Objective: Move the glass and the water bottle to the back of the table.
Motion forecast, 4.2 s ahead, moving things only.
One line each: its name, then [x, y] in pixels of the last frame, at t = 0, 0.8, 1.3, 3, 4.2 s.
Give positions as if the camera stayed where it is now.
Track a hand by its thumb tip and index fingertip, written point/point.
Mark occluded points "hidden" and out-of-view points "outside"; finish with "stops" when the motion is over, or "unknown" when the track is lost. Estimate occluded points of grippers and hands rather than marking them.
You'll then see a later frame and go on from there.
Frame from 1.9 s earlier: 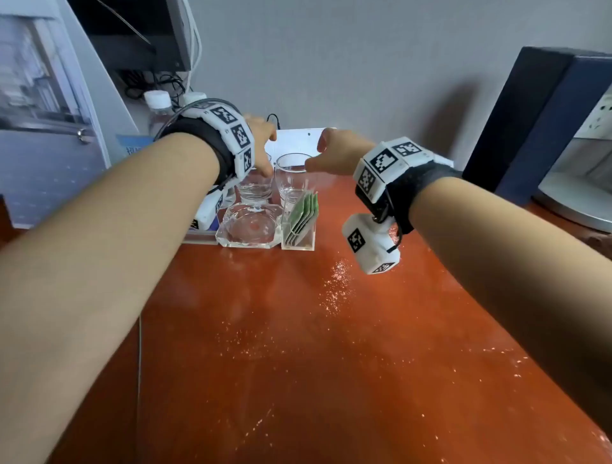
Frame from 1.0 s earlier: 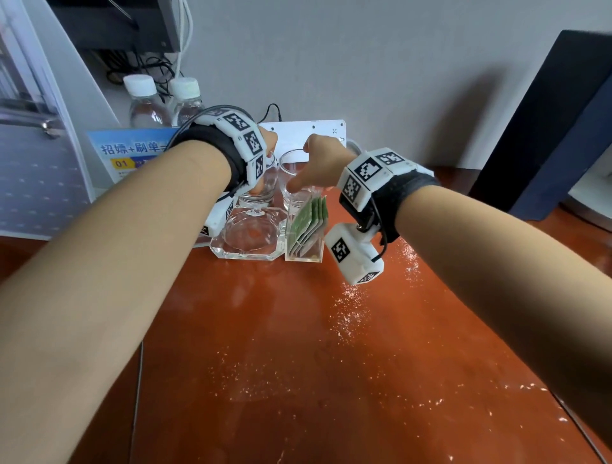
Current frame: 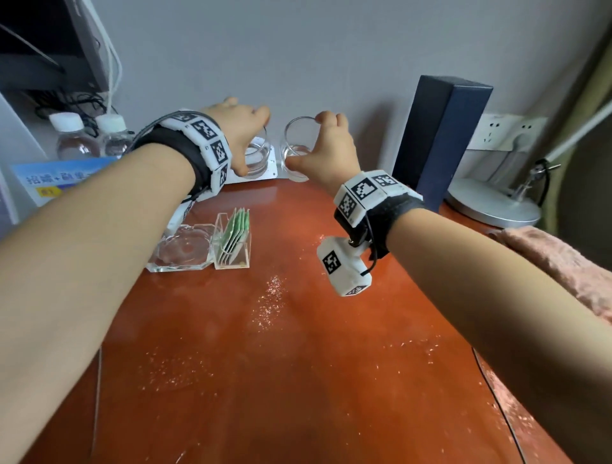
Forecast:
clear drinking glass: [252, 155] [303, 154] [302, 158] [310, 165] [310, 165]
clear drinking glass: [299, 146] [348, 141] [329, 164] [324, 166] hidden
left hand: [240, 171]/[251, 125] [294, 169]/[297, 129] [291, 171]/[298, 143] [279, 153]/[283, 142] [120, 113]/[126, 93]
right hand: [288, 157]/[315, 121] [338, 140]/[366, 119] [325, 161]/[338, 147] [337, 158]/[334, 157] [193, 147]/[181, 152]

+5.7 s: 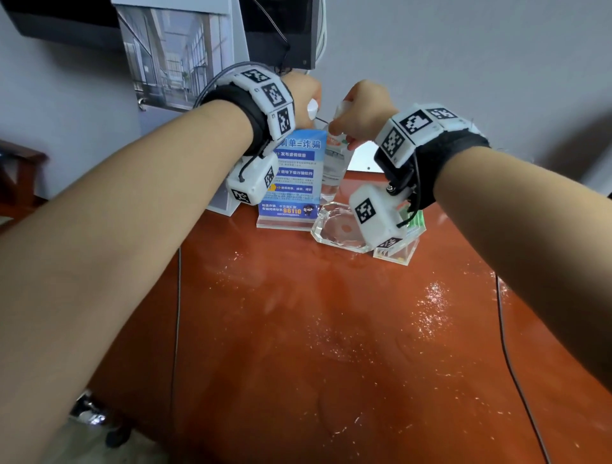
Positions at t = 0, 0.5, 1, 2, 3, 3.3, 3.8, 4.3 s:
water bottle with white cap: [312, 110] [355, 106] [437, 113] [569, 161] [569, 169] [565, 167] [563, 163] [568, 159]
water bottle with white cap: [336, 158] [385, 129] [515, 148] outside [610, 175] [603, 177] [600, 172] [611, 167]
left hand: [309, 123]/[305, 118] [368, 75]/[377, 56] [459, 84]/[471, 67] [606, 117]/outside [604, 125]/[607, 107] [590, 133]/[594, 119] [571, 131]/[593, 100] [562, 140]/[594, 103]
right hand: [332, 128]/[339, 116] [404, 90]/[418, 85] [549, 101]/[556, 105] outside outside outside outside outside

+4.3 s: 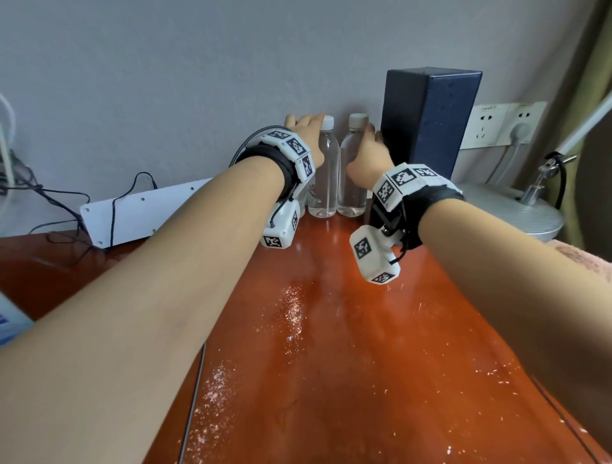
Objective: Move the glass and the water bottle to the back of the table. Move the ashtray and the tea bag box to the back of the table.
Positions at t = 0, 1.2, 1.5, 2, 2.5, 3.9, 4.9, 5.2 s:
glass ashtray: [11, 395] [11, 395] [11, 395] [73, 367] [86, 360] [237, 279] [288, 234] [299, 235]
clear box of green tea bags: [164, 320] [164, 320] [164, 320] [164, 319] [162, 319] [317, 251] [335, 224] [333, 228]
left hand: [306, 154]/[318, 115] [175, 230]/[178, 200] [126, 309]/[126, 250] [90, 383]/[104, 315] [100, 385]/[125, 290] [215, 316]/[243, 236] [295, 259]/[287, 214] [302, 258]/[299, 217]
right hand: [354, 159]/[366, 125] [241, 244]/[235, 215] [164, 304]/[184, 242] [154, 347]/[171, 271] [154, 346]/[172, 285] [302, 266]/[342, 225] [336, 206]/[369, 203] [325, 216]/[364, 199]

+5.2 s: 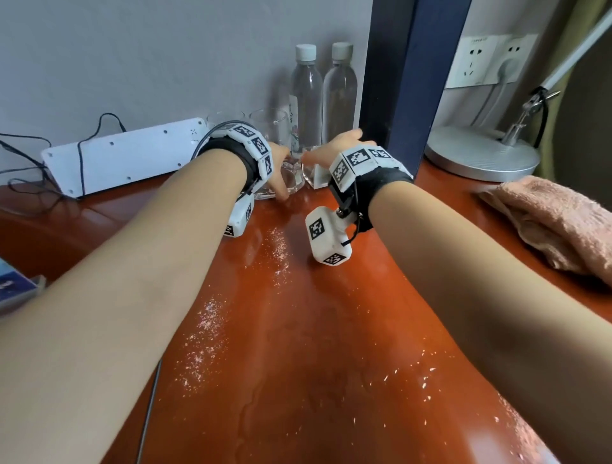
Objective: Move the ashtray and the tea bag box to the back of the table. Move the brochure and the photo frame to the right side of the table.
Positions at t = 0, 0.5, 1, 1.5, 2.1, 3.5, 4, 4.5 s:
clear box of green tea bags: [318, 170] [319, 164] [327, 159] [335, 157] stops
blue brochure in acrylic stand: [15, 287] [15, 287] [15, 287] [15, 287] [15, 287] outside outside outside
left hand: [287, 201]/[283, 161] [267, 168]/[244, 155] [250, 155]/[244, 170] [266, 145]/[255, 166] [219, 115]/[231, 138] outside outside outside
right hand: [309, 156]/[349, 140] [339, 159]/[338, 166] [336, 155]/[322, 168] [335, 164]/[327, 167] [303, 163]/[289, 168] outside outside outside

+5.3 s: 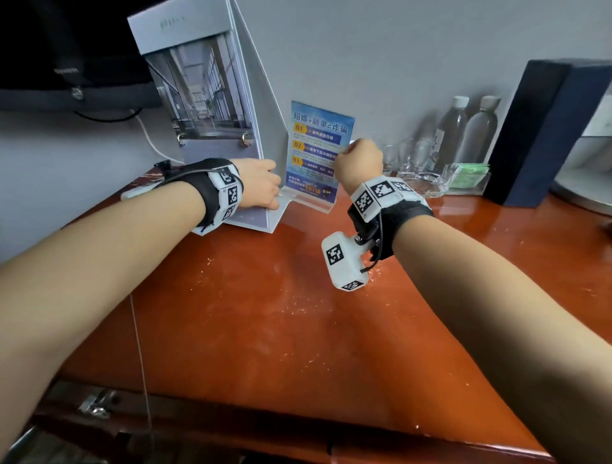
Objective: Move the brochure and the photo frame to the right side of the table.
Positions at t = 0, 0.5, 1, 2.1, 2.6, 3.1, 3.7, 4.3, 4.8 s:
blue brochure in acrylic stand: [318, 155] [451, 140] [562, 128] outside outside outside outside stops
large standing photo frame: [210, 115] [302, 102] [370, 89] outside outside outside outside outside outside
left hand: [255, 193]/[262, 202] [333, 182]/[335, 192] [380, 166]/[385, 178] [577, 18]/[577, 50] outside outside outside outside outside
right hand: [350, 155]/[342, 160] [470, 146]/[460, 150] [566, 143]/[556, 144] outside outside [574, 176]/[568, 189] outside/[604, 177] outside outside

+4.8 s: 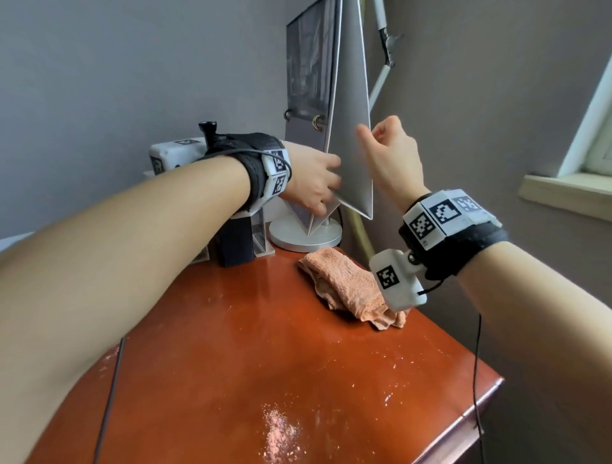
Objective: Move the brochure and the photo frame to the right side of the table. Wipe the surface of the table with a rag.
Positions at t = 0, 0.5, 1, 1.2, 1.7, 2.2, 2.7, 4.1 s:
large standing photo frame: [327, 110] [319, 137] [357, 135] [355, 136] [309, 153] [297, 164] [293, 166] [300, 173]
left hand: [292, 182]/[297, 199] [294, 198]/[291, 212] [278, 204]/[297, 195] [275, 223]/[291, 226] [267, 236]/[270, 230] [280, 228]/[277, 221] [290, 238]/[288, 225] [295, 259]/[314, 249]
right hand: [363, 125]/[373, 140] [358, 165]/[361, 164] [380, 169]/[373, 168] [376, 172]/[368, 173] [343, 173]/[345, 178] [332, 178]/[333, 180] [325, 186]/[326, 187] [346, 284]/[341, 261]

